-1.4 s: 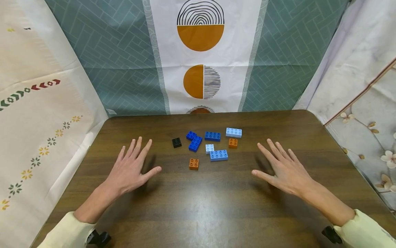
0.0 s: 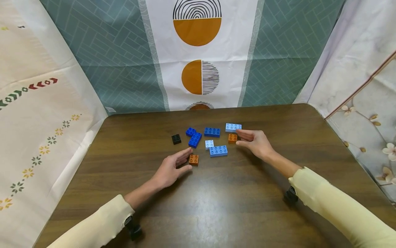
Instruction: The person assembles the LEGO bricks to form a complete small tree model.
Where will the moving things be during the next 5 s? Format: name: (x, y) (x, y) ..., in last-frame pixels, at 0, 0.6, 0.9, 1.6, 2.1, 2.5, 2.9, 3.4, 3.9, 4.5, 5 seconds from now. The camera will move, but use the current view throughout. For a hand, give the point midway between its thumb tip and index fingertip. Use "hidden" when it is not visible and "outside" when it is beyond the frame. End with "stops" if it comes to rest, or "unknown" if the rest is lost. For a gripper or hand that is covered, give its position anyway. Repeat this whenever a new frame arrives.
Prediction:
small orange LEGO brick: (194, 160) (194, 160) (195, 160) (195, 160) (192, 153) (194, 153) (198, 158) (204, 164) stops
small orange LEGO brick: (233, 138) (233, 138) (233, 139) (231, 142) (218, 154) (210, 163) (206, 168) (205, 171) stops
left hand: (190, 158) (191, 159) (192, 159) (191, 159) (189, 154) (190, 153) (195, 159) (200, 165) stops
right hand: (235, 136) (233, 138) (233, 138) (231, 142) (218, 154) (210, 162) (206, 167) stops

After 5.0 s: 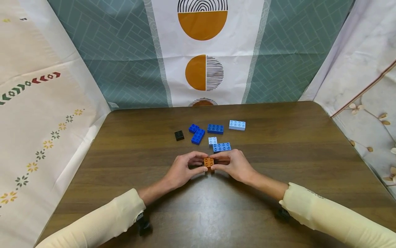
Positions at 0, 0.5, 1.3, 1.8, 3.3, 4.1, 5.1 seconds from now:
left hand: (206, 164) (206, 164) (206, 164) (206, 163) (199, 151) (177, 133) (184, 137)

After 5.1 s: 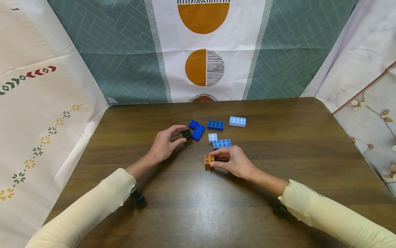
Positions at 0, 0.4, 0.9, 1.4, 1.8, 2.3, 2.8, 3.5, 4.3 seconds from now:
small black LEGO brick: (186, 134) (197, 143) (207, 155) stops
left hand: (184, 134) (194, 143) (203, 155) (206, 157) stops

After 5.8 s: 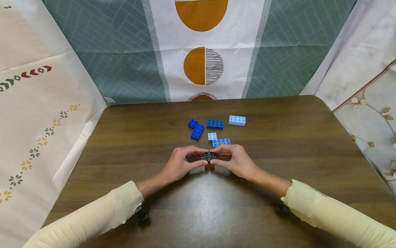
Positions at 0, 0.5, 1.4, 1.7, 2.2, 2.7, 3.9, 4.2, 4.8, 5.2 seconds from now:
long royal blue LEGO brick: (197, 132) (197, 132) (197, 132) (197, 132) (197, 132) (198, 132) (198, 132) (198, 134) (200, 145) (200, 152)
left hand: (206, 157) (206, 157) (198, 150) (195, 141) (190, 129) (193, 130) (194, 133) (192, 134) (193, 145) (192, 152)

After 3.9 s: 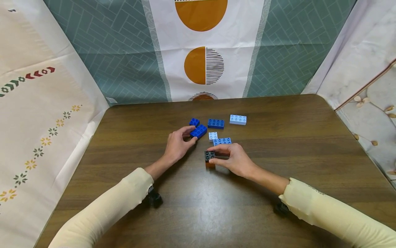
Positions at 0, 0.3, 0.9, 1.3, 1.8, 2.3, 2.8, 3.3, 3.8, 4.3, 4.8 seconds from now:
long royal blue LEGO brick: (199, 132) (199, 134) (200, 145) (200, 151) stops
left hand: (194, 133) (193, 134) (193, 144) (192, 151) (193, 154) (194, 154) (195, 154) stops

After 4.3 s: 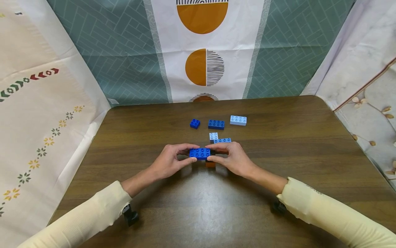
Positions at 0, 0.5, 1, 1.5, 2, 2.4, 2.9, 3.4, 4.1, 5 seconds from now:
long pale blue LEGO brick: (238, 120) (238, 120) (238, 120) (238, 120) (238, 120) (238, 120) (238, 120) (239, 120) (236, 122) (223, 146)
left hand: (196, 155) (198, 154) (201, 154) (202, 154) (203, 152) (205, 153) stops
right hand: (204, 154) (204, 154) (204, 153) (205, 153) (220, 128) (238, 113) (238, 116) (237, 117) (236, 121) (223, 145)

